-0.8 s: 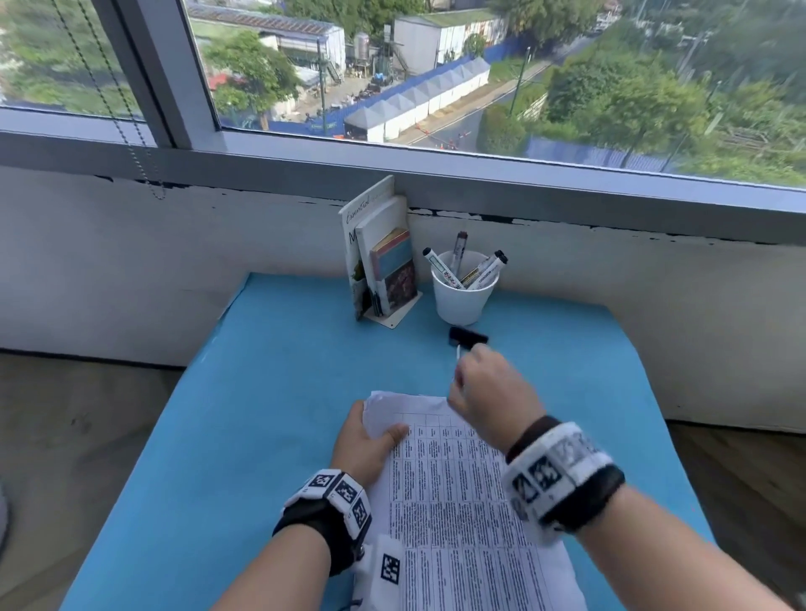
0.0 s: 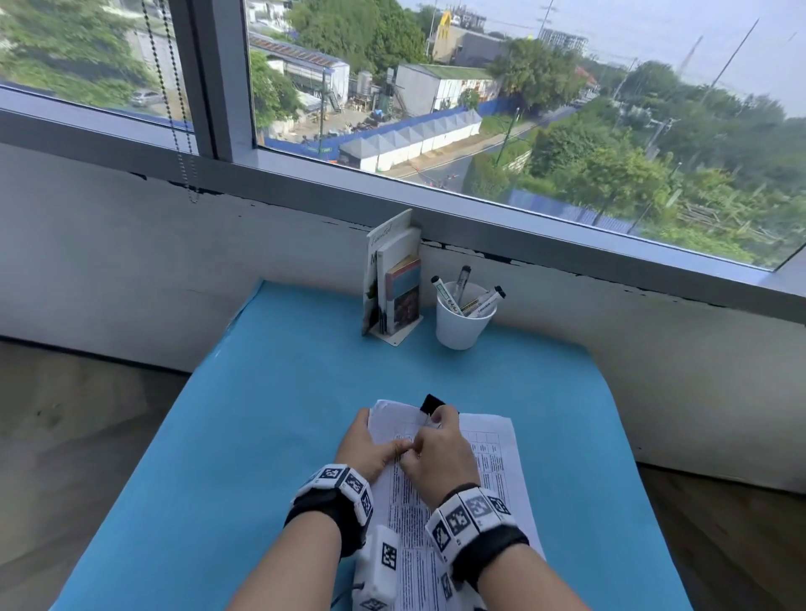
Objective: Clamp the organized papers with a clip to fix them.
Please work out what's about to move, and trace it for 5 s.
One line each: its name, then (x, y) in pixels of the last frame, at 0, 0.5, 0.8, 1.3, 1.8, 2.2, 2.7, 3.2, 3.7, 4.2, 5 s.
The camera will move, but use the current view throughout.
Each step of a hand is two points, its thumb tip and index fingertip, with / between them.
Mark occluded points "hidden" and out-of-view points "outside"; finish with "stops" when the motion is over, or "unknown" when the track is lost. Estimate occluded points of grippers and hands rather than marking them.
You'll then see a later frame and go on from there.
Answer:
black binder clip: (432, 404) (437, 403) (437, 405) (440, 400) (406, 419) (424, 439) (435, 471) (427, 437) (415, 468) (389, 466) (460, 437)
stack of printed papers: (451, 504) (450, 506) (450, 508) (449, 512) (444, 522) (445, 522) (442, 521) stops
right hand: (411, 447)/(420, 453) (415, 435)/(419, 440) (421, 444)/(420, 433) (424, 436)/(420, 432) (422, 439)/(410, 438) (430, 461)/(422, 468) (449, 445)/(446, 466) (469, 407)/(454, 418) (424, 447)/(410, 447) (394, 465)/(401, 439) (484, 432)/(474, 449)

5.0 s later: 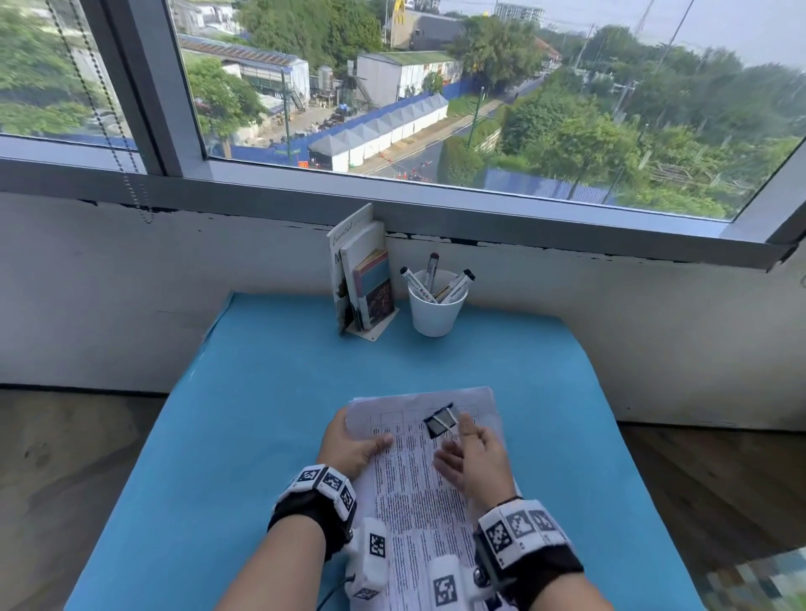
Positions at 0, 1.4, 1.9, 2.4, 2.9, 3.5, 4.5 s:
black binder clip: (440, 422) (405, 408) (404, 406) (396, 408) (392, 408) (408, 380) (513, 325)
stack of printed papers: (431, 501) (438, 504) (435, 504) (429, 507) (425, 509) (434, 494) (528, 397)
left hand: (395, 440)/(374, 414) (391, 442)/(380, 418) (396, 429)/(378, 411) (377, 420)/(368, 413) (373, 424)/(365, 416) (382, 407)/(378, 405) (477, 410)/(463, 392)
right hand: (462, 415)/(454, 432) (413, 396)/(412, 382) (404, 355)/(393, 368) (393, 431)/(390, 379) (384, 438)/(406, 422) (485, 480)/(484, 456) (577, 428)/(579, 412)

